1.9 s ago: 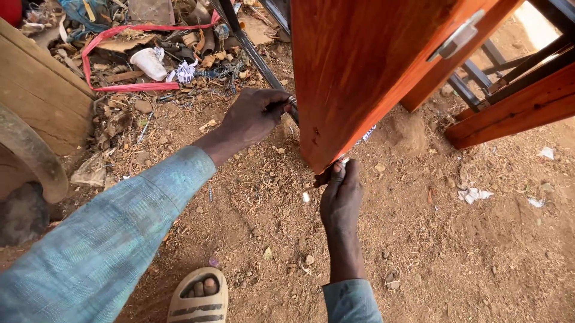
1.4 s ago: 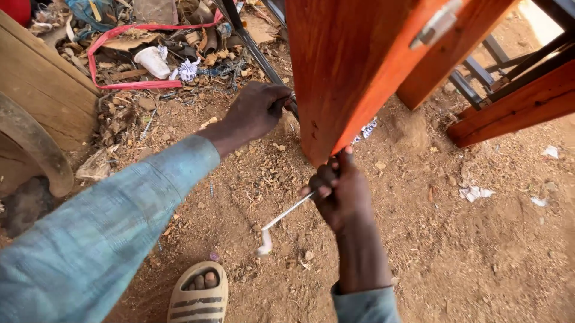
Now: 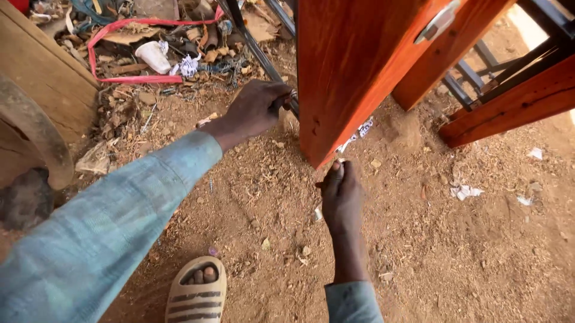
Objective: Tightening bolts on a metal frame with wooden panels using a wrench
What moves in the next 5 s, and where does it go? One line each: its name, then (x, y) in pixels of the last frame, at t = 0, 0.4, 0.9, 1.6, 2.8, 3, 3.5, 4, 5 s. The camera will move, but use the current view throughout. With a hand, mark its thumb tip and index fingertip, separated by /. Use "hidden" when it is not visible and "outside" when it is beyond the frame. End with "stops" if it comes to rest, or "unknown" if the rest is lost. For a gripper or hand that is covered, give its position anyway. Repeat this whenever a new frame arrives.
silver offset ring wrench: (329, 184) (328, 174) (310, 207) (335, 205) (323, 177) (312, 185) (321, 187) (297, 197) (319, 213)
right hand: (341, 163)/(329, 177) (338, 155)/(331, 163) (353, 157)/(336, 175) (351, 154)/(349, 166) (337, 158)/(326, 168) (341, 153)/(324, 166) (352, 158)/(329, 173) (345, 149)/(332, 164) (359, 157)/(345, 172)

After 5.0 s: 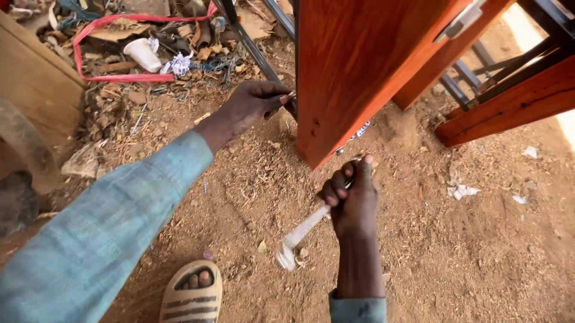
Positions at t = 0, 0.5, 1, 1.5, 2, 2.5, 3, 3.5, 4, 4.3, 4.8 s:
silver offset ring wrench: (321, 213) (317, 185) (318, 195) (325, 191) (329, 196) (307, 200) (353, 195) (319, 191) (340, 183) (327, 173) (349, 226)
right hand: (362, 154)/(348, 170) (360, 154)/(337, 159) (364, 169)/(339, 172) (354, 162)/(335, 173) (345, 170)/(348, 157) (314, 183)/(322, 166) (356, 177)/(355, 166) (318, 181)/(333, 164) (363, 159)/(352, 156) (342, 154)/(338, 153) (361, 155)/(346, 166)

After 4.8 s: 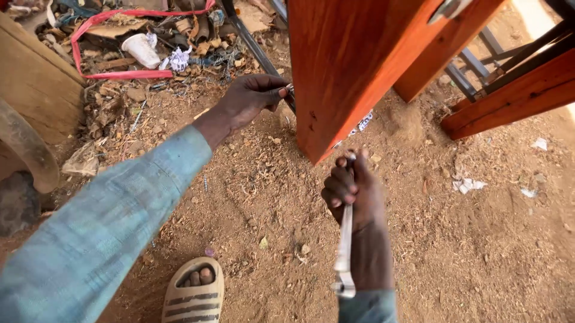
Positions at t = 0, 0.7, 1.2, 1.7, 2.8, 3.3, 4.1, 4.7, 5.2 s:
silver offset ring wrench: (347, 224) (341, 194) (302, 198) (308, 192) (311, 192) (313, 184) (340, 157) (331, 199) (295, 189)
left hand: (290, 90)/(292, 82) (289, 91)/(292, 81) (298, 85)/(300, 88) (296, 99)/(300, 85) (291, 87)/(290, 83) (287, 93)/(287, 87) (287, 95)/(286, 87) (284, 93)/(281, 89) (285, 93)/(282, 95)
right hand: (359, 152)/(343, 163) (350, 144)/(340, 155) (347, 147)/(325, 162) (347, 147)/(326, 161) (348, 146)/(328, 159) (346, 147)/(324, 157) (342, 154)/(334, 160) (380, 162)/(358, 173) (348, 146)/(331, 162)

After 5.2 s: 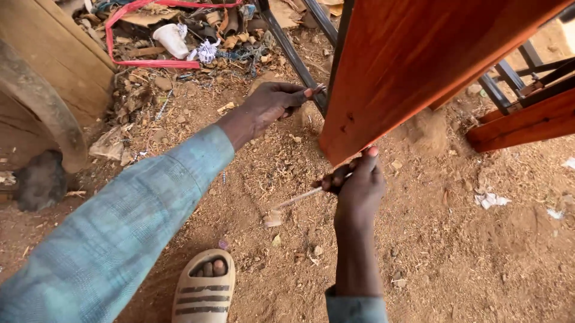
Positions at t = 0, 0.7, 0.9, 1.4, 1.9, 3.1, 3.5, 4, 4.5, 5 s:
silver offset ring wrench: (316, 190) (317, 194) (352, 220) (335, 181) (344, 191) (335, 188) (333, 188) (329, 186) (332, 191) (347, 175)
left hand: (312, 92)/(308, 93) (309, 96)/(307, 93) (308, 93)/(307, 89) (312, 95)/(308, 88) (315, 93)/(309, 88) (308, 91)/(316, 83) (302, 94)/(313, 86) (310, 94)/(316, 85) (314, 94)/(315, 88) (311, 95)/(312, 88)
right hand: (374, 151)/(355, 166) (375, 150)/(355, 166) (389, 156)/(377, 174) (371, 152)/(346, 164) (381, 154)/(354, 171) (376, 152)/(350, 164) (376, 152)/(349, 164) (363, 158)/(340, 164) (373, 149)/(348, 166) (362, 154)/(347, 167)

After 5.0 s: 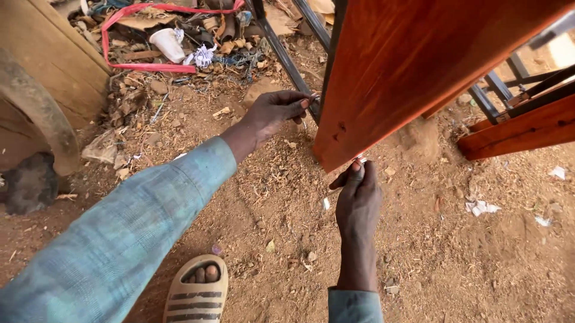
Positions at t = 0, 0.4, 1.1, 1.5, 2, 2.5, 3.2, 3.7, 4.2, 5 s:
silver offset ring wrench: (342, 182) (351, 227) (311, 208) (311, 211) (315, 202) (315, 205) (329, 189) (347, 184) (351, 228) (329, 206)
left hand: (307, 104)/(308, 97) (306, 101)/(308, 95) (307, 103)/(319, 94) (311, 99)/(312, 93) (311, 106)/(307, 100) (310, 104)/(320, 101) (314, 100)/(316, 98) (313, 100)/(313, 97) stops
right hand: (357, 163)/(343, 174) (367, 158)/(363, 174) (356, 165)/(337, 177) (356, 164)/(338, 177) (365, 159)/(346, 171) (363, 164)/(342, 174) (360, 157)/(344, 172) (361, 171)/(350, 172) (376, 166)/(366, 178) (375, 163)/(355, 177)

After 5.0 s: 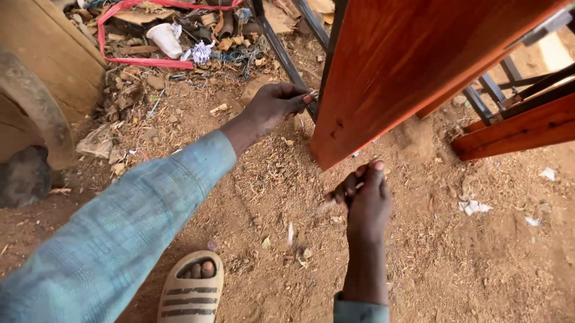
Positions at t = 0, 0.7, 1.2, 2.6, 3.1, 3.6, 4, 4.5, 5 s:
silver offset ring wrench: (329, 204) (329, 200) (318, 201) (332, 194) (347, 222) (333, 182) (340, 197) (318, 187) (340, 205)
right hand: (375, 162)/(355, 175) (377, 164)/(357, 175) (366, 151)/(351, 168) (360, 162)/(341, 171) (367, 158)/(362, 174) (359, 155)/(341, 169) (370, 159)/(348, 177) (369, 156)/(338, 172) (384, 164)/(359, 174)

